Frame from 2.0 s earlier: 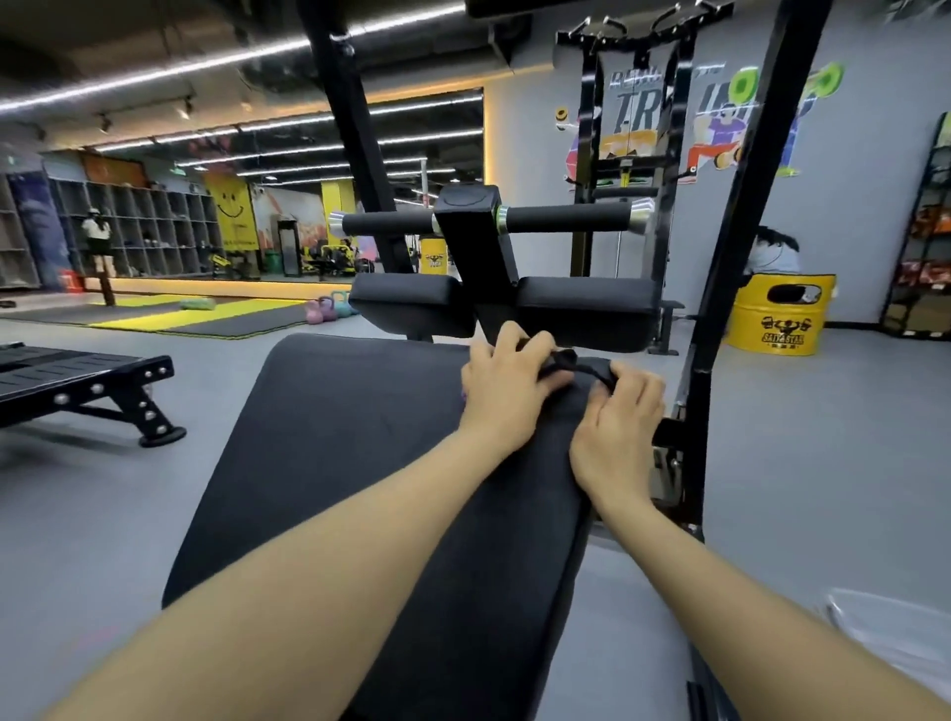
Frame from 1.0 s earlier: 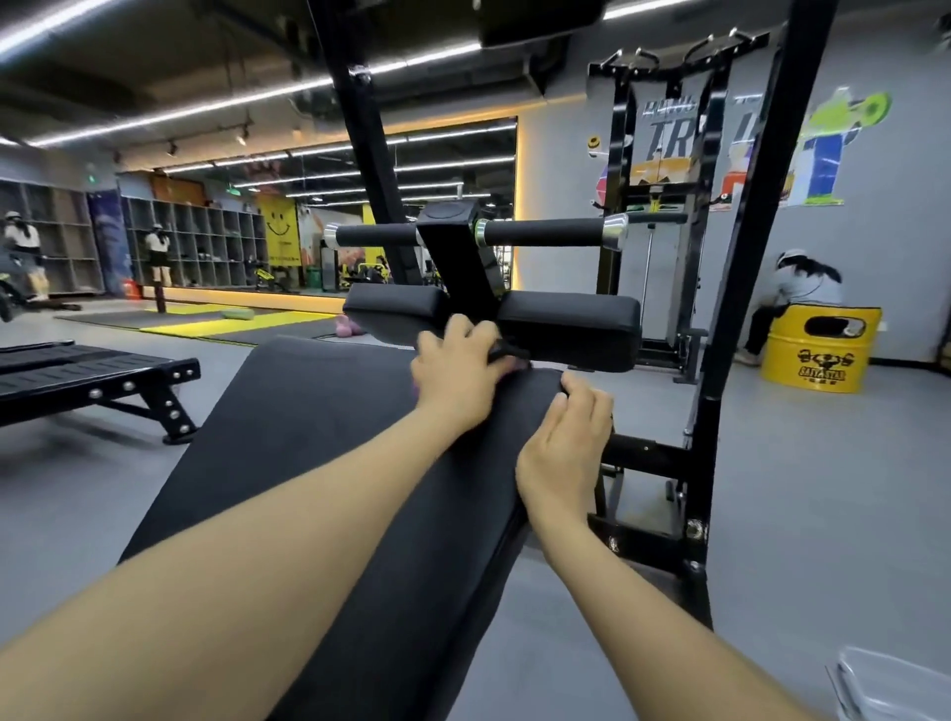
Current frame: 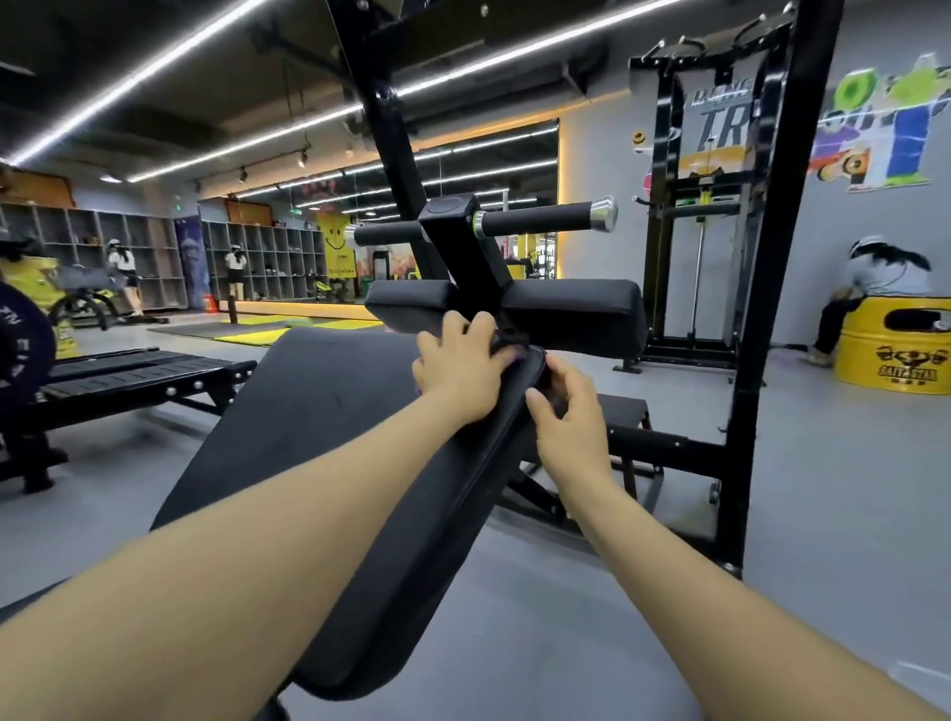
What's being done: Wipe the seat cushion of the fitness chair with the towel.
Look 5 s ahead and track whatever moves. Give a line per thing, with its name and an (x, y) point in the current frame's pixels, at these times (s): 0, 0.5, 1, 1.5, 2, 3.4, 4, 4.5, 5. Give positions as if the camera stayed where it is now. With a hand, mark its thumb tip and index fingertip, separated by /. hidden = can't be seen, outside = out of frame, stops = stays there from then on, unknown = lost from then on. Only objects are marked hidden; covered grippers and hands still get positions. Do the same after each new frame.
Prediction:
purple towel with black trim: (501, 346) (503, 357) (493, 368) (487, 359) (478, 363) (444, 393) (469, 400) (407, 403) (377, 404)
left hand: (515, 342)/(488, 339) (513, 349)/(486, 341) (498, 361)/(470, 354) (494, 350)/(467, 344) (490, 357)/(461, 350) (454, 382)/(423, 378) (481, 396)/(451, 387) (420, 397)/(388, 395) (385, 399)/(358, 395)
right hand: (533, 388)/(540, 350) (531, 408)/(540, 354) (515, 394)/(530, 352) (516, 392)/(540, 353) (516, 393)/(539, 354) (514, 397)/(541, 357) (517, 393)/(546, 355) (493, 416)/(529, 373) (469, 434)/(479, 412)

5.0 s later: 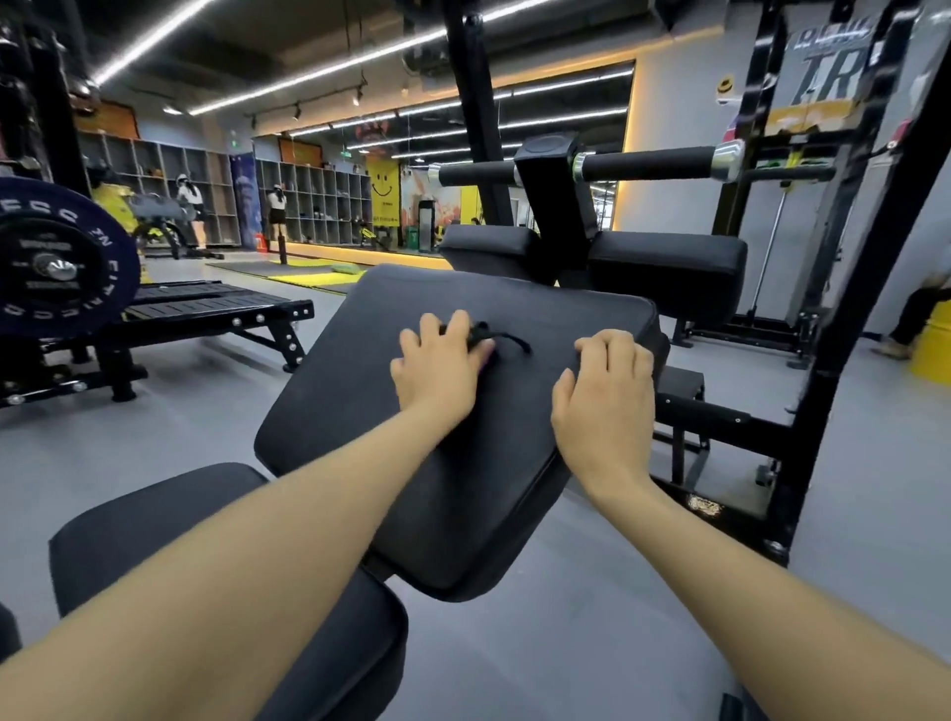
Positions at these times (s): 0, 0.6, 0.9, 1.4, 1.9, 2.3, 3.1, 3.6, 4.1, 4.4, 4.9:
purple towel with black trim: (475, 342) (443, 312) (463, 380) (456, 396) (491, 419) (501, 409) (450, 475) (434, 482) (402, 470) (341, 426) (307, 439)
left hand: (486, 338)/(456, 332) (452, 304)/(428, 308) (474, 372)/(444, 365) (467, 379)/(436, 380) (499, 396)/(470, 408) (510, 385)/(478, 393) (456, 444)/(424, 457) (439, 453)/(408, 462) (409, 452)/(372, 443) (343, 402)/(321, 408) (309, 401)/(288, 405)
right hand: (573, 378)/(584, 358) (545, 378)/(543, 364) (546, 379)/(546, 360) (548, 400)/(545, 372) (575, 414)/(575, 391) (574, 418)/(576, 395) (546, 447)/(536, 406) (529, 460)/(518, 416) (442, 452)/(432, 425) (432, 466)/(421, 444) (434, 471)/(421, 457)

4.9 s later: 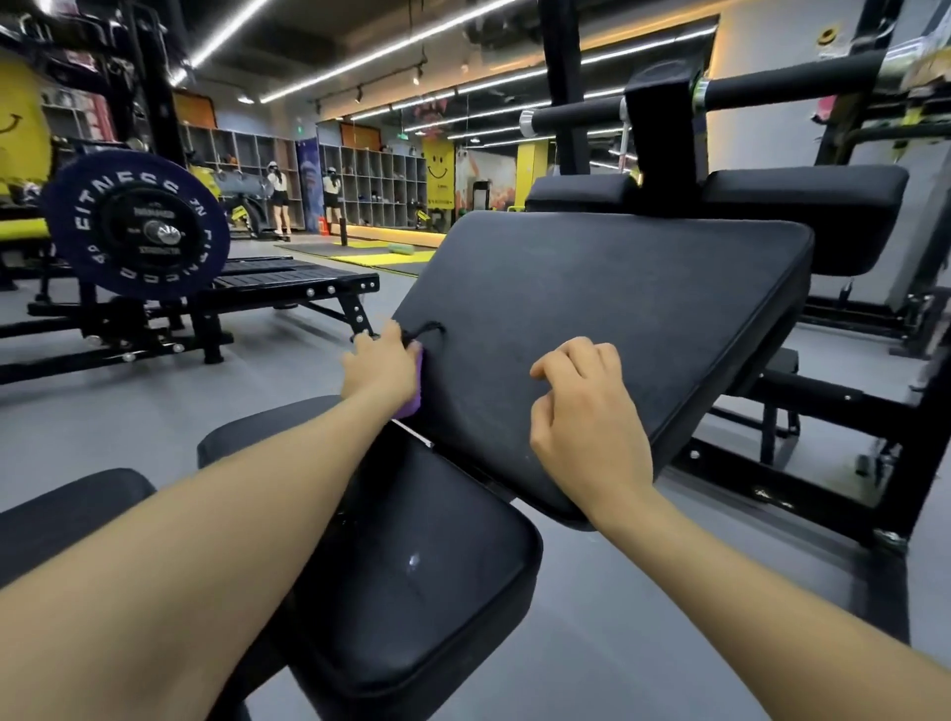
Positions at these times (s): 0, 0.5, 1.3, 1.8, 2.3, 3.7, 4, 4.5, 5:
purple towel with black trim: (409, 376) (522, 438) (403, 476) (352, 430) (343, 406) (369, 389) (277, 441) (269, 447) (291, 441)
left hand: (413, 338)/(391, 343) (531, 377)/(503, 391) (432, 472)/(410, 447) (384, 413)/(370, 400) (367, 392)/(344, 390) (380, 384)/(361, 383) (307, 411)/(288, 399) (292, 419)/(272, 417) (312, 411)/(292, 406)
right hand: (557, 399)/(541, 385) (656, 410)/(627, 380) (496, 425)/(475, 407) (435, 434)/(431, 438) (427, 432)/(421, 441) (440, 437)/(443, 446) (443, 437)/(447, 449) stops

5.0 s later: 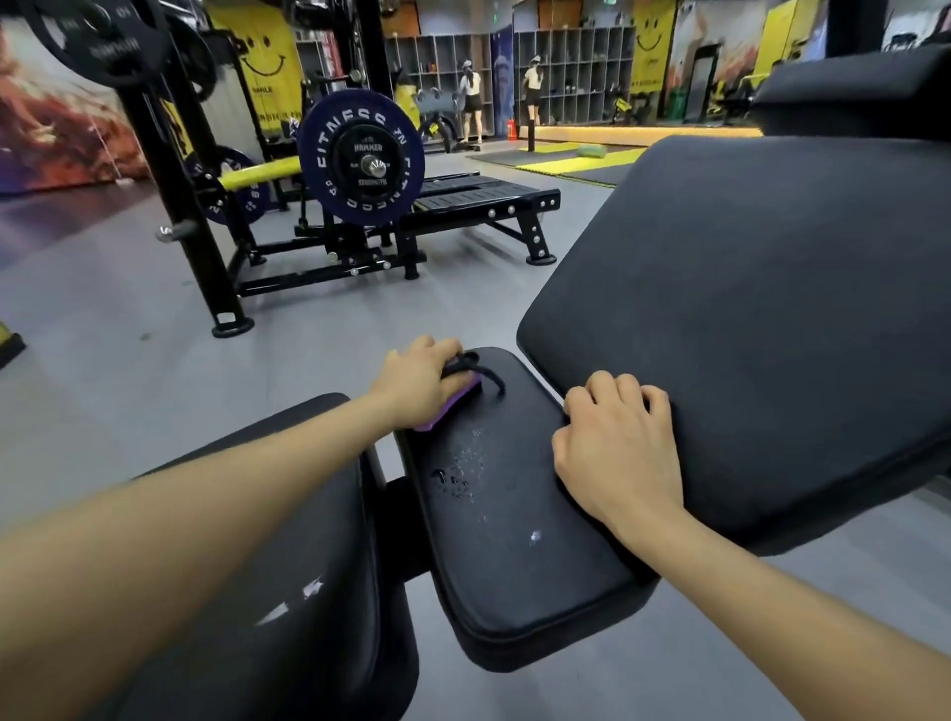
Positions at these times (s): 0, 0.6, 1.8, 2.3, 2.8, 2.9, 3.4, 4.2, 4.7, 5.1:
purple towel with black trim: (453, 389) (465, 427) (530, 423) (562, 433) (595, 437) (588, 453) (602, 487) (592, 408) (533, 405) (518, 437)
left hand: (471, 367)/(456, 358) (478, 401)/(467, 393) (549, 406)/(528, 394) (573, 418)/(558, 400) (603, 425)/(574, 411) (606, 434)/(576, 420) (620, 472)/(597, 452) (604, 397)/(576, 385) (544, 388)/(518, 380) (527, 417)/(499, 407)
right hand: (582, 420)/(586, 431) (578, 420)/(584, 427) (681, 411)/(687, 411) (688, 413)/(684, 422) (685, 413)/(685, 422) (684, 417)/(683, 426) (689, 420)/(685, 429) (691, 419)/(686, 427) (696, 427)/(688, 432) (694, 426)/(689, 433)

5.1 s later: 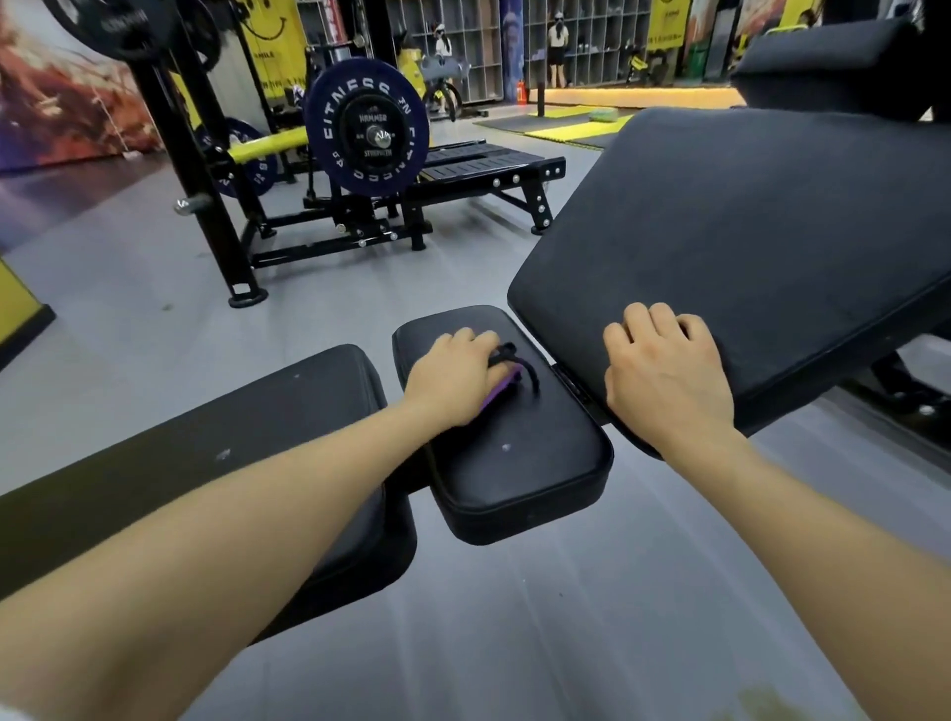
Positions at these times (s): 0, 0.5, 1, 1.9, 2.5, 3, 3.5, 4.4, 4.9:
purple towel with black trim: (502, 376) (478, 404) (478, 397) (524, 369) (545, 416) (549, 417) (561, 421) (516, 470) (484, 498)
left hand: (509, 358)/(487, 353) (487, 379)/(466, 377) (482, 381)/(463, 373) (530, 360)/(497, 352) (552, 401)/(567, 371) (568, 405)/(572, 376) (582, 408)/(582, 384) (443, 463)/(457, 421) (437, 477)/(453, 447)
right hand: (644, 361)/(637, 365) (644, 357)/(638, 366) (644, 364)/(635, 368) (643, 368)/(637, 366) (671, 360)/(673, 354) (665, 370)/(668, 362) (657, 369)/(649, 344) (500, 478)/(507, 439) (477, 506)/(469, 463)

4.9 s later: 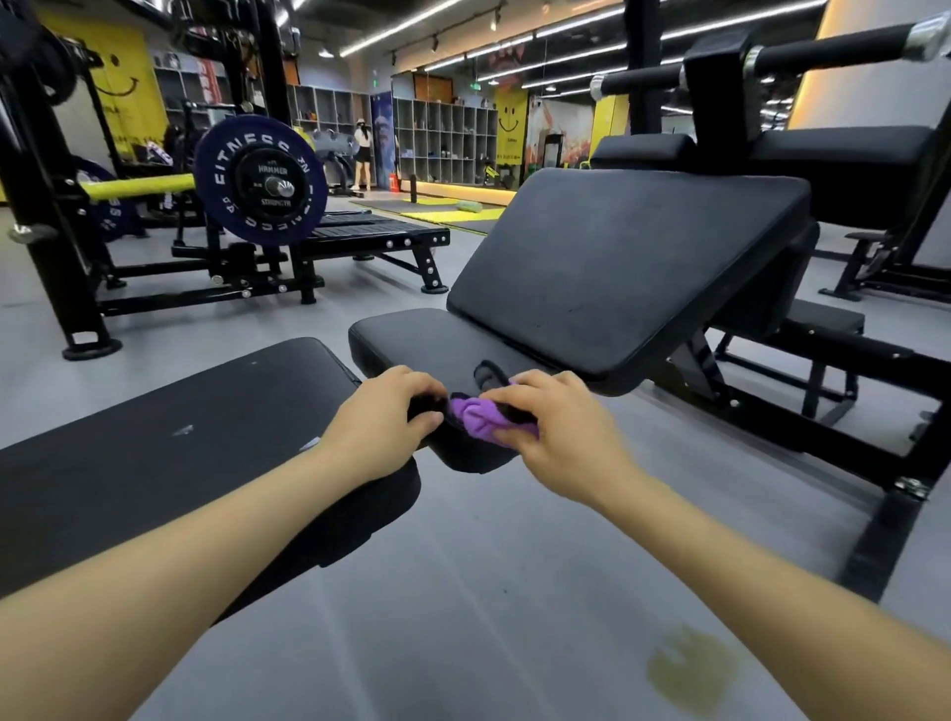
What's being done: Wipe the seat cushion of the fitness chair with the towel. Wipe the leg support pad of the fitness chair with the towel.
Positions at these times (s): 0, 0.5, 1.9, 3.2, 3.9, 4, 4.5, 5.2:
purple towel with black trim: (490, 413) (479, 417) (429, 388) (287, 368) (279, 343) (281, 336) (258, 346) (265, 343)
left hand: (440, 411)/(448, 390) (422, 402)/(430, 390) (335, 389)/(347, 388) (224, 397)/(229, 376) stops
right hand: (487, 418)/(473, 389) (470, 419)/(457, 392) (410, 376)/(399, 362) (296, 372)/(282, 361) (285, 343)/(277, 336) (288, 337)/(280, 331) (274, 342)/(271, 347) (284, 343)/(272, 341)

